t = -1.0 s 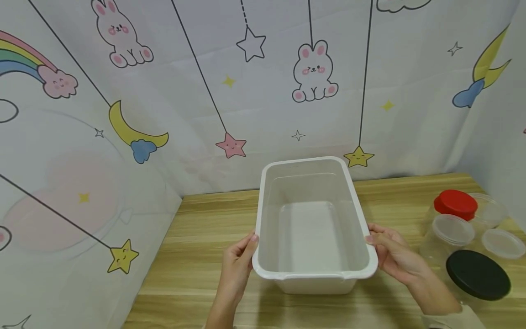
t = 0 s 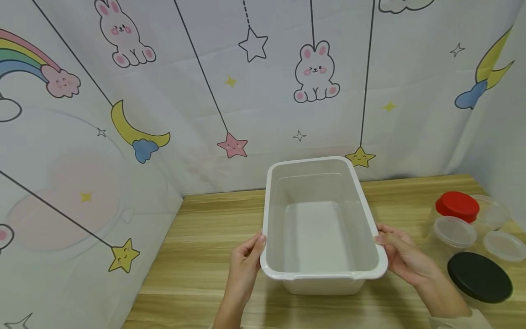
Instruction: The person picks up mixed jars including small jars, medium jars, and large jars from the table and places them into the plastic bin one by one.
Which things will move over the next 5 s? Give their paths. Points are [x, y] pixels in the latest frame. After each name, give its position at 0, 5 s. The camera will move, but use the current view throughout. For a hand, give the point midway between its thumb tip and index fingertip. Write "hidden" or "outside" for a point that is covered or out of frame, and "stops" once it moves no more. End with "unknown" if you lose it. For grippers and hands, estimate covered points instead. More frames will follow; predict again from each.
white plastic bin: [320, 225] [344, 227]
left hand: [261, 232] [285, 231]

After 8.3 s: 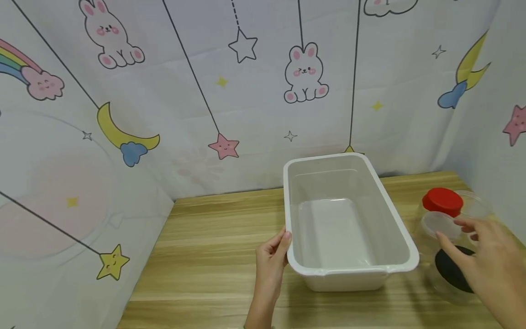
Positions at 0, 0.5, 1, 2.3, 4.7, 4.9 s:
right hand: [440, 229] [460, 241] [461, 252] [441, 253] unknown

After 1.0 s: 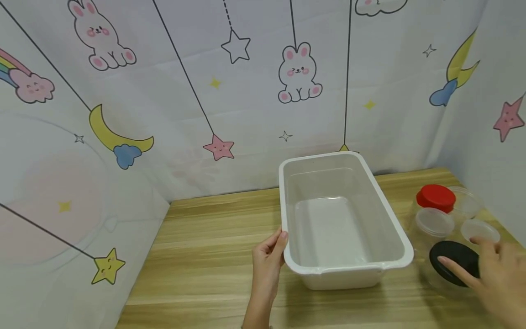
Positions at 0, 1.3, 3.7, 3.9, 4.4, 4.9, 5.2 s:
clear jar with black lid: [452, 270] [451, 267] hidden [450, 266] [452, 261] [453, 251] [452, 245]
right hand: [454, 247] [434, 249] unknown

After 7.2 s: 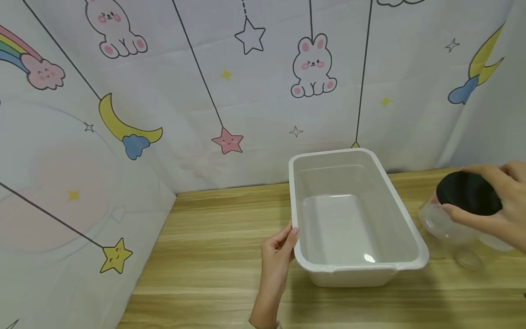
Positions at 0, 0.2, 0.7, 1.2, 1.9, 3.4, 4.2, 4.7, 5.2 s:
clear jar with black lid: [460, 205] [456, 202] [438, 195] [421, 187] [394, 175] [347, 171] [330, 173] [323, 175] [318, 180]
right hand: [442, 186] [437, 185] [421, 181] [406, 174] [377, 160] [333, 162] [317, 166] [311, 168] [304, 174]

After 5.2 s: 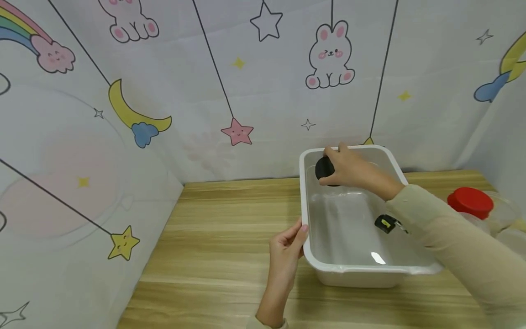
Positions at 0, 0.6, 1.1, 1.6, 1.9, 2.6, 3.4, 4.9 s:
clear jar with black lid: [330, 176] [328, 182] [327, 185] [326, 188] stops
right hand: [316, 169] [314, 174] [313, 175] [311, 177] [311, 179] [310, 182] [309, 182] [318, 170]

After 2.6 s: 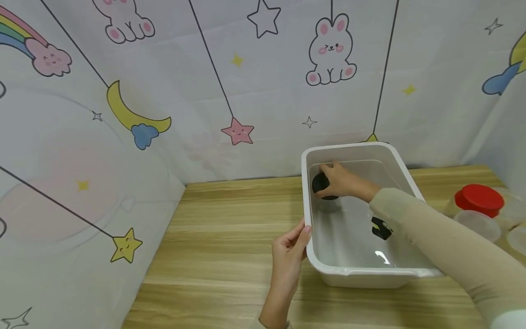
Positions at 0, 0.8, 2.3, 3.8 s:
right hand: [312, 181] [311, 181] [320, 169] [361, 142]

